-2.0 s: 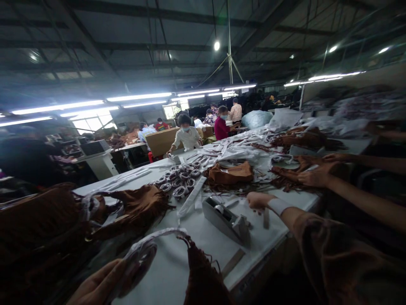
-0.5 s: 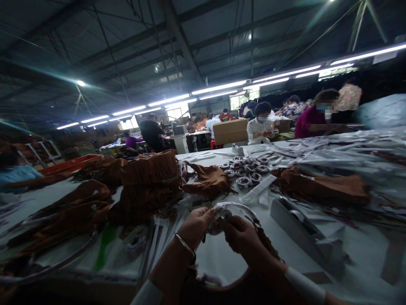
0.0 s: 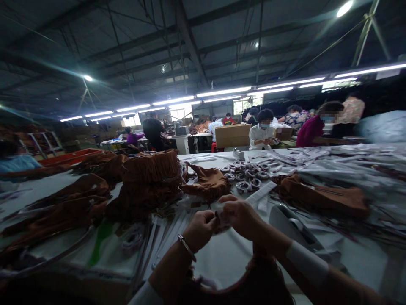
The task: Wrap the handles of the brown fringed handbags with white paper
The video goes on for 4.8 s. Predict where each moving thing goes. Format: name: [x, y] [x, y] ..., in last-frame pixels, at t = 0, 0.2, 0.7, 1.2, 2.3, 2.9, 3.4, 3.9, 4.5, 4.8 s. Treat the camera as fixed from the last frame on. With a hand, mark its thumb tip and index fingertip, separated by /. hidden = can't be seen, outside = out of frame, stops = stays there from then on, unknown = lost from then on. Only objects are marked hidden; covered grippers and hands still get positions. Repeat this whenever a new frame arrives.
brown fringed handbag: [251, 286] [248, 286] [246, 289] [244, 292] [259, 297] [270, 287] [257, 293] [238, 299] [234, 301] [234, 304]
coiled strap wrapped in white: [221, 222] [222, 222] [223, 223] [224, 226] [225, 230] [228, 219] [229, 219] [223, 221] stops
narrow paper strip: [222, 219] [221, 220] [220, 220] [221, 223] [225, 226] [227, 217] [227, 218] [222, 228] [221, 229] hidden
left hand: [224, 220]/[220, 228] [222, 225]/[220, 232] [225, 225]/[218, 237] [224, 230]/[221, 239] [233, 224]/[229, 232] [231, 219]/[229, 223] [227, 224]/[226, 229] [222, 233]/[226, 230] [223, 231]/[225, 233] [223, 229]/[223, 235]
right hand: [224, 214]/[226, 222] [221, 215]/[224, 222] [219, 221]/[224, 222] [217, 221]/[227, 228] [239, 240]/[229, 223] unknown

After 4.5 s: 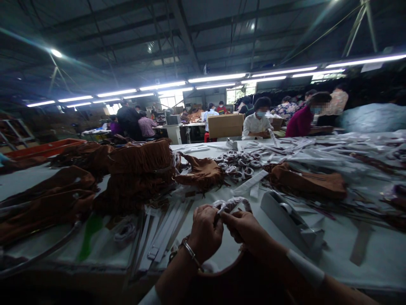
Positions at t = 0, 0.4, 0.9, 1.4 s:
left hand: [219, 219]/[221, 221] [219, 217]/[219, 223] [221, 212]/[219, 224] [218, 210]/[222, 215]

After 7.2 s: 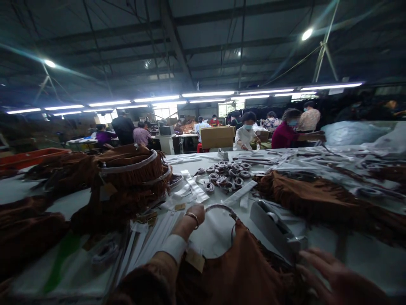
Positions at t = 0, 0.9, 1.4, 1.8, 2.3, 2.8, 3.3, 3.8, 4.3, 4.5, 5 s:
brown fringed handbag: [238, 273] [228, 276] [224, 272] [224, 263] [234, 230] [230, 226] [220, 265] [219, 285] [243, 291] [248, 295] [242, 276]
coiled strap wrapped in white: hidden hidden hidden hidden hidden [213, 189] [205, 232] [204, 224] [204, 229] [207, 234] [200, 219]
left hand: [208, 211]/[205, 210] [207, 203]/[207, 205] [197, 209]/[196, 214] [179, 221]/[182, 211] [195, 215]/[198, 220] [195, 226]/[197, 227] [203, 207]/[201, 212] [198, 220]/[197, 222] [209, 228]/[206, 221] [214, 228]/[210, 229] [200, 217]/[199, 219]

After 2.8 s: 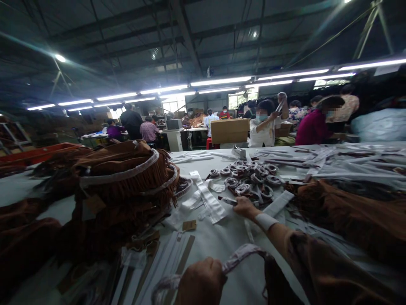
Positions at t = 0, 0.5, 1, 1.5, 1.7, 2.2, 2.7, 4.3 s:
brown fringed handbag: [278, 290] outside outside hidden hidden outside outside outside
coiled strap wrapped in white: [233, 203] outside outside outside outside outside outside outside
left hand: [214, 277]/[217, 278] [238, 273]/[232, 279] outside outside outside outside outside outside
right hand: [232, 205]/[233, 204] outside outside outside outside outside outside [280, 289]/[286, 287]

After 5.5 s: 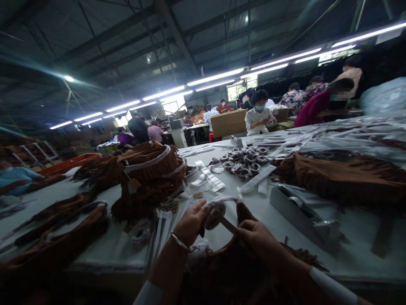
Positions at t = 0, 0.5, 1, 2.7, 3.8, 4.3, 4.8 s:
brown fringed handbag: [235, 271] [229, 271] [228, 269] [236, 268] [231, 275] [251, 260] [258, 251]
coiled strap wrapped in white: [214, 214] [214, 219] [214, 219] [222, 219] [221, 225] [226, 212] [225, 210]
narrow paper strip: [229, 226] [221, 219] [232, 221] [219, 216] hidden [222, 215] [223, 213]
left hand: [212, 206]/[216, 204] [213, 208]/[213, 217] [219, 216]/[215, 223] [224, 222]/[221, 233] [224, 221]/[220, 235] [224, 215]/[222, 223] [227, 214]/[224, 218]
right hand: [232, 228]/[239, 235] [222, 222]/[223, 228] unknown

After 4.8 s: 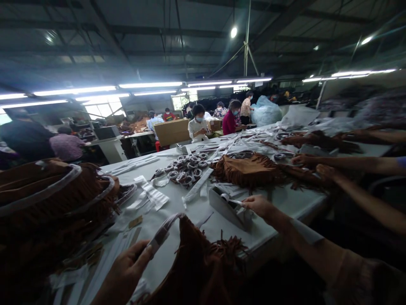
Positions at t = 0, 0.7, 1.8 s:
brown fringed handbag: [193, 271] [177, 297] outside
coiled strap wrapped in white: [159, 238] [159, 243] [149, 246]
narrow paper strip: [155, 243] [156, 248] [154, 252]
left hand: [157, 245]/[159, 247] [156, 249]/[159, 249] [152, 260]/[154, 241]

